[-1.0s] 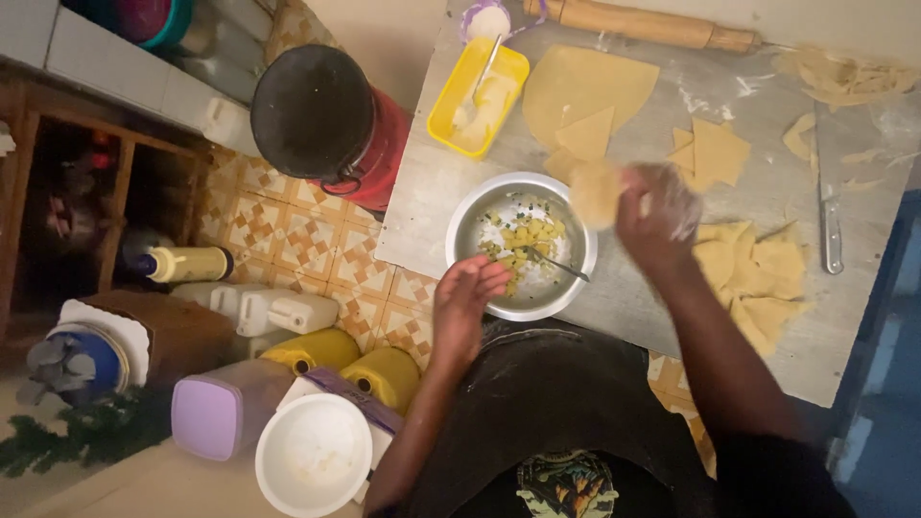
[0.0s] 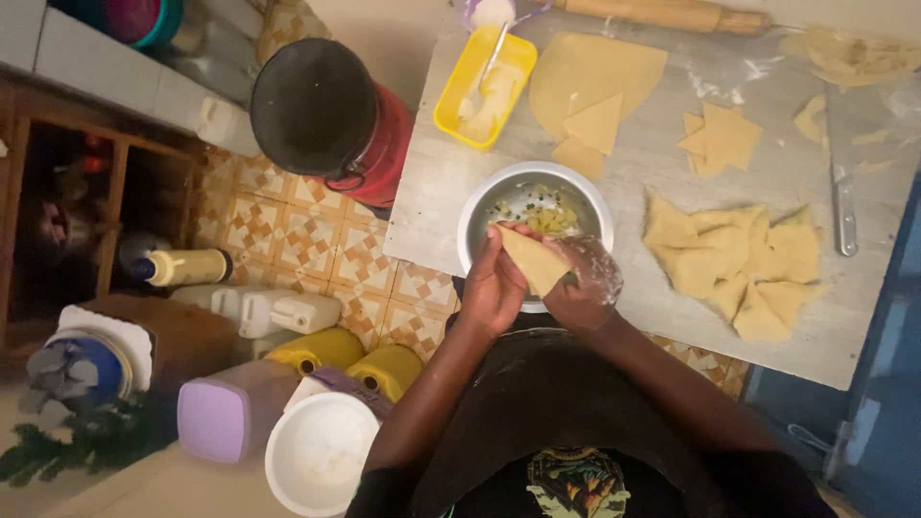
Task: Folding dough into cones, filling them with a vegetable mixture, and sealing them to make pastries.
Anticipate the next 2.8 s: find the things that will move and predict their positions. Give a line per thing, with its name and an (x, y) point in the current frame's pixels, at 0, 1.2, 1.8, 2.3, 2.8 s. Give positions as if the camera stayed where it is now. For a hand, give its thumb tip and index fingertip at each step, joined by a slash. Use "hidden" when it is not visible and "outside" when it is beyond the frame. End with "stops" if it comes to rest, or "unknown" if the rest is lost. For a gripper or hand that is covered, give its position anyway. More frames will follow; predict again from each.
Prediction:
triangular dough piece: (534, 260) (464, 272) (470, 281) stops
metal spoon: hidden hidden (553, 289) (562, 250) (574, 268)
left hand: (492, 229)/(512, 221) (434, 239)/(459, 230) (444, 243)/(470, 235) stops
right hand: (535, 259)/(545, 236) (609, 232)/(608, 229) (569, 294)/(563, 295) (571, 268)/(564, 256) (594, 282)/(591, 274)

